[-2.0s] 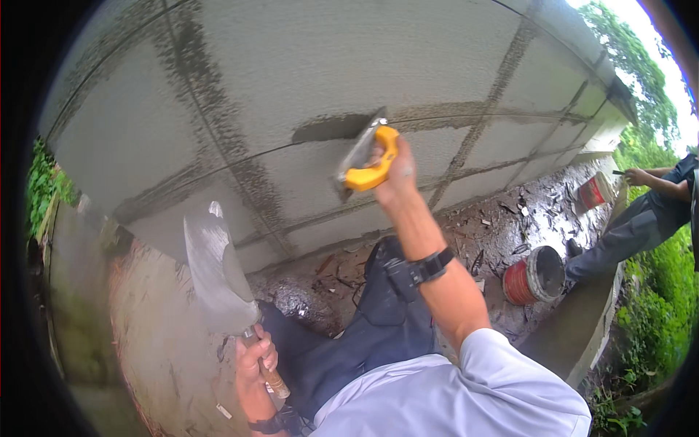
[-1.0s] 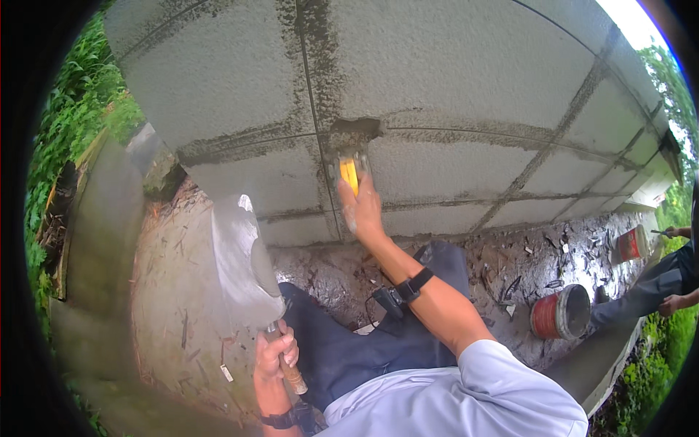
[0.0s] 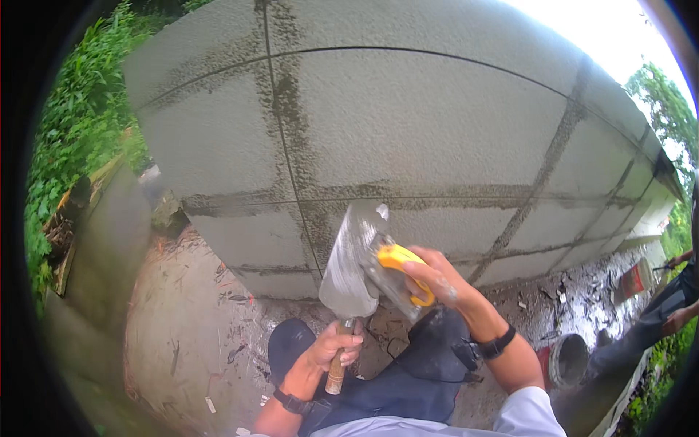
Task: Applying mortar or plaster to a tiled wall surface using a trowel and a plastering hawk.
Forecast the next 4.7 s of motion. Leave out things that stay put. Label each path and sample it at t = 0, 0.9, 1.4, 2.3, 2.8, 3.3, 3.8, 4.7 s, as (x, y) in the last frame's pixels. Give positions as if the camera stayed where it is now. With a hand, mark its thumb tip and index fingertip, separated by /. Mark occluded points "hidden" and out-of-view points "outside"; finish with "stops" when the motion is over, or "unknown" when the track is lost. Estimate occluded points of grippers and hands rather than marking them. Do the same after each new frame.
steel trowel with wooden handle: (352, 279) (343, 239) (298, 282) (316, 301) (321, 297) (329, 283) (400, 253) (382, 250)
float with yellow handle: (400, 275) (419, 228) (345, 47) (408, 34) (342, 39) (511, 80) (455, 245) (502, 126)
left hand: (359, 339)/(356, 334) (299, 288)/(288, 275) (300, 334)/(295, 326) (325, 353)/(319, 352) (329, 352)/(323, 346) (333, 341)/(328, 334) (396, 323)/(394, 315) (345, 302)/(336, 293)
right hand: (405, 266)/(396, 270) (405, 252)/(388, 216) (329, 87)/(347, 65) (391, 56)/(406, 46) (289, 70)/(320, 62) (480, 85)/(497, 91) (463, 228)/(449, 236) (501, 141)/(494, 135)

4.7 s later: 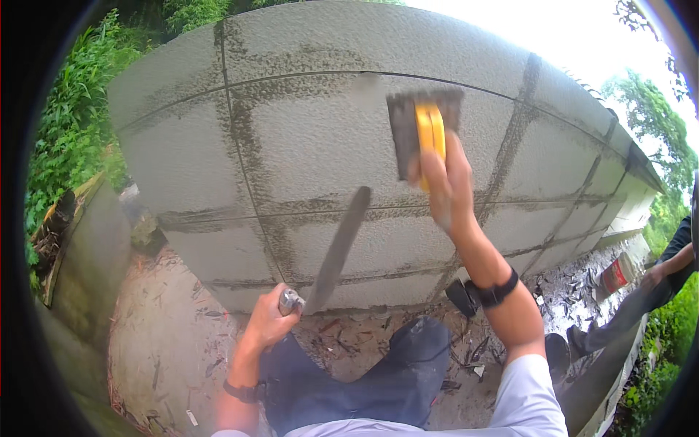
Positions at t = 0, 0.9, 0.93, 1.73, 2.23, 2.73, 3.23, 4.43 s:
steel trowel with wooden handle: (333, 262) (305, 279) (304, 279) (303, 272) (390, 262) (475, 282) (550, 321) (562, 355)
float with yellow handle: (427, 135) (390, 146) (396, 139) (470, 107) (576, 184) (655, 241) (653, 343) (599, 401)
left hand: (300, 311)/(292, 303) (302, 326)/(298, 319) (301, 326)/(297, 318) (302, 325)/(295, 320) (358, 302)/(356, 294) (441, 304)/(440, 300) (542, 333)/(535, 331) (557, 368)/(551, 362)
right hand: (424, 150)/(422, 145) (384, 106)/(386, 126) (392, 103)/(392, 125) (440, 107)/(461, 117) (569, 180)/(574, 190) (647, 244)/(652, 248) (654, 342)/(653, 349) (603, 401)/(600, 407)

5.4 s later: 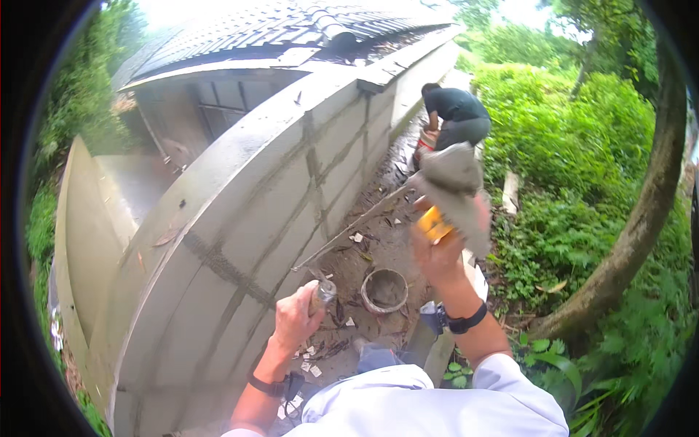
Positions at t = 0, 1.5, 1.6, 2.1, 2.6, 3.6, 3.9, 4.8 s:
steel trowel with wooden handle: (336, 240) (216, 358) (213, 354) (206, 341) (202, 409) (195, 403) (187, 405) (206, 399)
float with yellow handle: (449, 213) (197, 325) (181, 325) (130, 272) (239, 271) (213, 277) (203, 279) (167, 377)
left hand: (319, 307)/(314, 284) (254, 403)/(253, 404) (249, 402)/(247, 402) (224, 397)/(220, 384) (251, 434)/(247, 434) (237, 420)/(237, 422) (229, 424)/(229, 427) (247, 432)/(246, 430)
right hand: (410, 227)/(426, 203) (218, 351)/(214, 334) (199, 352)/(196, 333) (154, 306)/(131, 277) (239, 281)/(228, 272) (219, 290)/(206, 282) (209, 295)/(200, 287) (168, 377)/(172, 372)

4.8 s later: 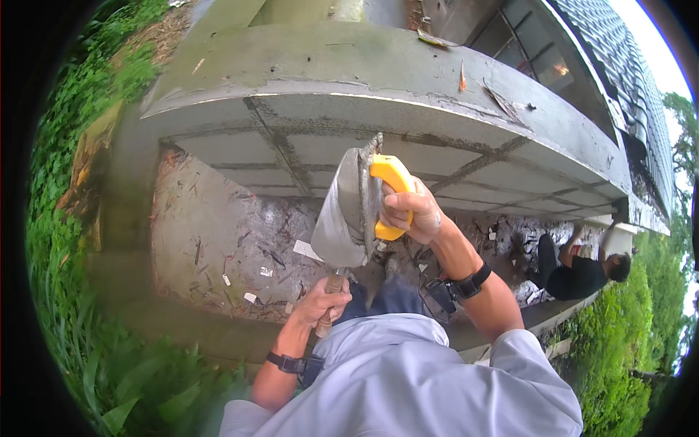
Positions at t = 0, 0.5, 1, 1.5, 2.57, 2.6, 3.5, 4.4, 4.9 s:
steel trowel with wooden handle: (344, 227) (304, 218) (312, 226) (291, 229) (292, 233) (306, 233) (522, 286) (497, 284) (487, 286)
float with yellow handle: (382, 197) (412, 164) (491, 183) (392, 155) (369, 228) (384, 237) (509, 324) (506, 307) (500, 305)
left hand: (350, 299)/(345, 292) (320, 288)/(315, 281) (320, 297)/(314, 290) (310, 303)/(305, 295) (306, 306)/(299, 296) (311, 305)/(304, 295) (490, 314)/(489, 309) (479, 294)/(478, 288) (473, 296)/(471, 291)
right hand: (390, 203)/(394, 199) (391, 179)/(403, 173) (480, 183)/(490, 184) (387, 159)/(384, 162) (379, 207)/(367, 215) (394, 217)/(381, 222) (520, 319)/(510, 320) (498, 306)/(504, 304) (494, 305)/(500, 304)

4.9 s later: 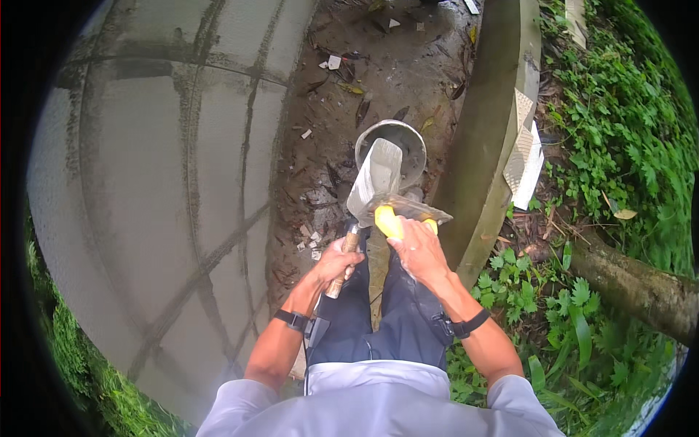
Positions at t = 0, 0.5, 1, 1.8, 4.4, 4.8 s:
steel trowel with wooden handle: (370, 194) (356, 212) (383, 168) (379, 169) hidden hidden
float with yellow handle: (406, 214) (412, 159) (401, 217) (411, 209) (553, 296) (567, 289)
left hand: (364, 258)/(357, 252) (348, 260)/(343, 254) (386, 224)/(369, 206) (386, 201)/(372, 188) (547, 323)/(532, 316) (555, 316)/(542, 311)
right hand: (393, 241)/(401, 218) (408, 162)/(412, 161) (397, 212)/(397, 201) (410, 205)/(416, 187) unknown

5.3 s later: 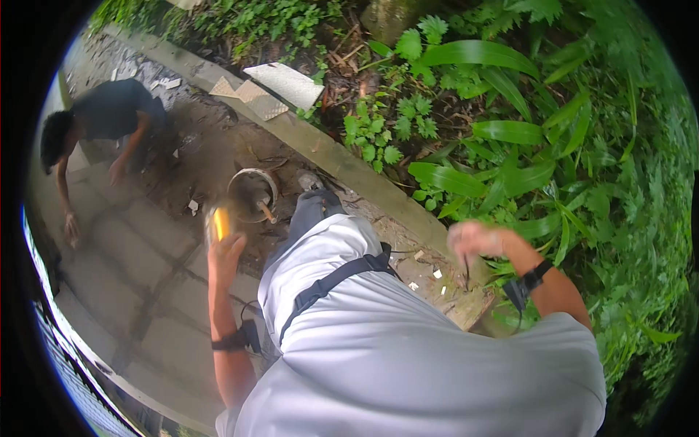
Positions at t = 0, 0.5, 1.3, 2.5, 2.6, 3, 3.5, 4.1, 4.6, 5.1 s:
float with yellow handle: (220, 225) (241, 329) (237, 218) (302, 137) stops
left hand: (243, 240)/(241, 237) (248, 323)/(250, 325) (247, 223)/(239, 204) (384, 275)/(382, 265) (385, 273)/(379, 268) (382, 260)/(376, 259) (315, 245)/(312, 240) (239, 284)/(241, 283) (295, 314)/(298, 310) (331, 312)/(334, 308)
right hand: (456, 239)/(454, 241) (451, 145)/(444, 150) (446, 215)/(449, 217) (382, 242)/(384, 236) (388, 248)/(394, 236) (392, 340)/(379, 323) (455, 199)/(445, 198) (396, 272)/(382, 277) (401, 322)/(397, 312) (417, 261)/(414, 249)

